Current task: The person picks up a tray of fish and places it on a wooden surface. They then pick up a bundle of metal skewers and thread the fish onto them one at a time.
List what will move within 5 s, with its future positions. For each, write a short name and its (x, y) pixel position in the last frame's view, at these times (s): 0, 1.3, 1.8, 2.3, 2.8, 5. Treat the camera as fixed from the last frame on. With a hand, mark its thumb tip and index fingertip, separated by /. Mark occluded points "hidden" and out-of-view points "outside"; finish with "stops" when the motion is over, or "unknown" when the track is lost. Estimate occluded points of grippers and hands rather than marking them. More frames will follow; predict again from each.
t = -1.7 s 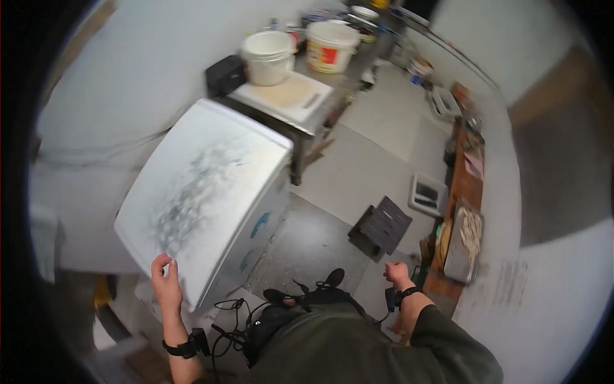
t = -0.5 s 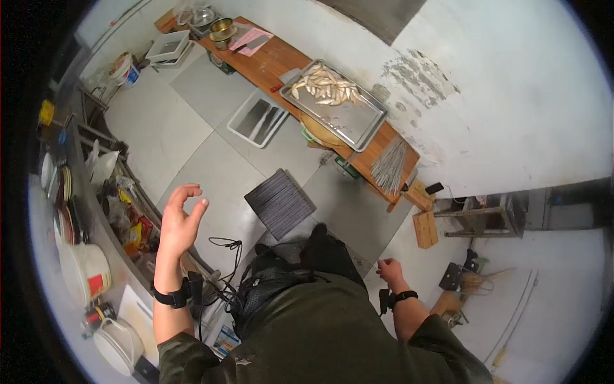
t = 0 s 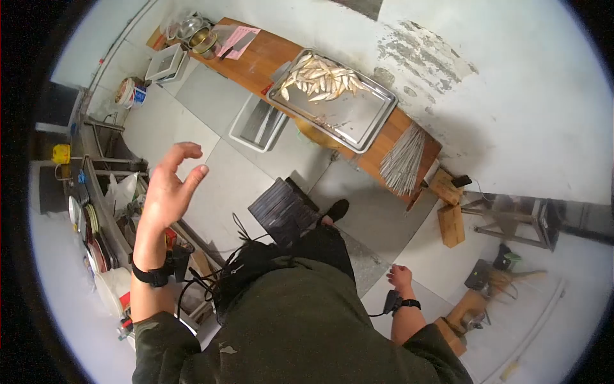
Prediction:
left hand: (203, 169)/(197, 154) (331, 120)/(339, 116) (327, 133)/(332, 132) (291, 109)/(295, 106) (292, 75)/(293, 77) unknown
right hand: (391, 264)/(391, 267) (328, 144)/(331, 142) (321, 157)/(325, 160) (347, 164)/(349, 162) (367, 154)/(367, 156) unknown

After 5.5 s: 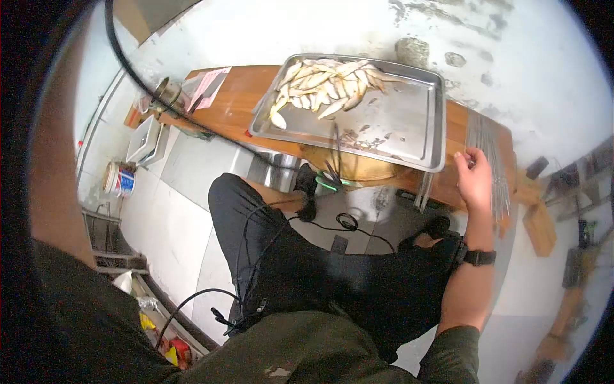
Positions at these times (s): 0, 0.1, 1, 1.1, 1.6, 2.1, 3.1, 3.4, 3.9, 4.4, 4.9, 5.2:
metal tray of fish: (352, 109) (352, 109) (351, 108) (351, 109) (354, 110) (344, 106) (337, 110) (338, 106) (334, 109) (337, 108) stops
right hand: (458, 154)/(468, 151) (464, 159)/(473, 156) (442, 154)/(449, 158) (437, 152)/(445, 159) (434, 152)/(434, 157) (421, 152)/(422, 153) (417, 145)/(419, 150) (423, 149)/(430, 153) (418, 145)/(425, 153) (416, 143)/(425, 152) (414, 140)/(418, 148) (413, 141)/(422, 149)

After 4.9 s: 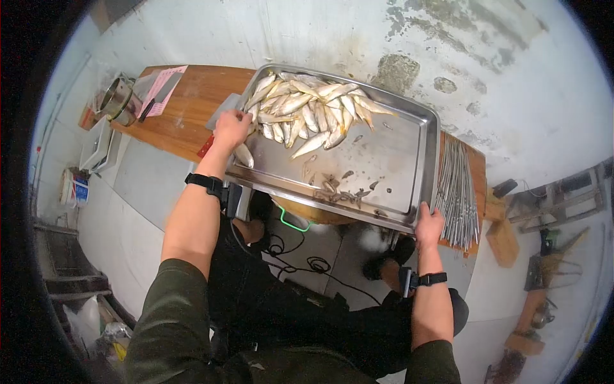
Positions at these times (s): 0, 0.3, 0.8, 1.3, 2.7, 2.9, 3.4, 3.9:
small bundle of metal skewers: (427, 256) (427, 256) (427, 256) (427, 256) (427, 256) (427, 256) (401, 225) (418, 226)
left hand: (250, 116)/(243, 117) (254, 116)/(247, 118) (254, 116)/(247, 116) (260, 118)/(254, 119) (264, 115)/(259, 117) (269, 114)/(263, 114) stops
right hand: (425, 202)/(424, 206) (423, 202)/(427, 206) (424, 203)/(426, 206) (426, 203)/(426, 206) (429, 206)/(420, 213) (421, 217)/(418, 220) (394, 227)/(400, 228) (415, 221)/(415, 223)

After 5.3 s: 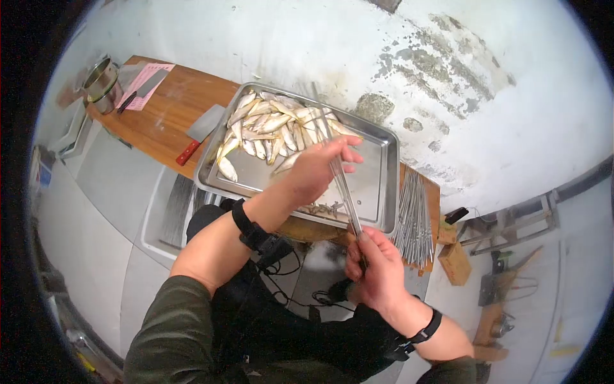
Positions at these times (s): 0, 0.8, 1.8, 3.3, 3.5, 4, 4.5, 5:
small bundle of metal skewers: (339, 178) (383, 170) (381, 169) (355, 186) (351, 185) (343, 186) stops
left hand: (339, 142)/(346, 159) (278, 126)/(266, 126) (239, 111)/(234, 110) (321, 146)/(320, 139) (323, 140)/(321, 133) (316, 130)/(315, 124) stops
right hand: (360, 233)/(349, 231) (376, 210)/(370, 210) (379, 210)/(373, 211) (354, 235)/(354, 233) (351, 235)/(351, 234) stops

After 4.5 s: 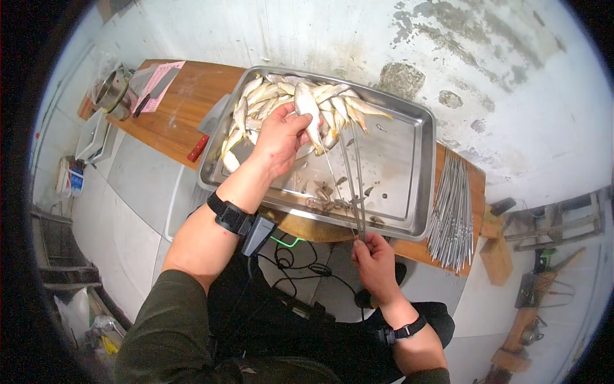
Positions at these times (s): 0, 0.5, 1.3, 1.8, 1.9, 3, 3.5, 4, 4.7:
small pale fish: (308, 114) (307, 114) (310, 114) (314, 117) (315, 117) (314, 122) (313, 123) (311, 125) (319, 132)
left hand: (309, 115)/(311, 107) (308, 113)/(311, 106) (311, 114)/(313, 107) (316, 119)/(319, 111) (317, 120)/(321, 113) (312, 115)/(320, 113) (313, 117)/(320, 113) (308, 115)/(317, 111) (312, 114)/(322, 114)
right hand: (357, 241)/(357, 241) (357, 240)/(356, 239) (357, 241)/(356, 240) (355, 241)/(354, 240) (354, 241)/(353, 240) (349, 235)/(348, 232) (347, 231)/(346, 230) (348, 228)/(347, 230) unknown

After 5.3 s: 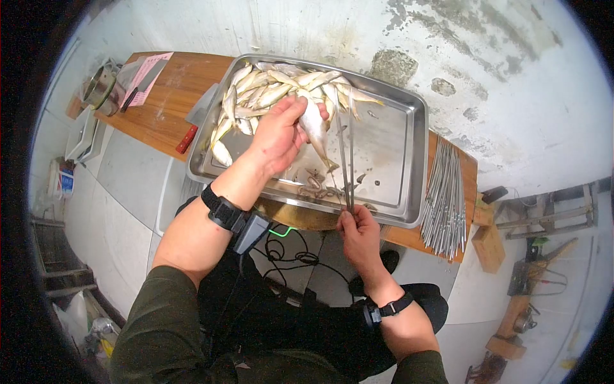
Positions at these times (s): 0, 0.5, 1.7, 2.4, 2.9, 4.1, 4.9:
small bundle of metal skewers: (347, 157) (345, 156) (356, 152) (341, 156) (340, 159) (349, 167) (349, 171)
small pale fish: (313, 125) (309, 126) (331, 134) (313, 120) (313, 120) (293, 96) (292, 93)
left hand: (304, 100)/(316, 101) (298, 98)/(310, 102) (323, 126)/(325, 133) (322, 129)/(327, 128) (324, 129)/(327, 126) (299, 106)/(306, 98) (303, 109)/(306, 96)
right hand: (344, 212)/(342, 212) (343, 214)/(341, 212) (349, 206)/(347, 203) (348, 209)/(349, 205) (346, 210)/(345, 207) (350, 218)/(350, 216) (352, 223)/(352, 223)

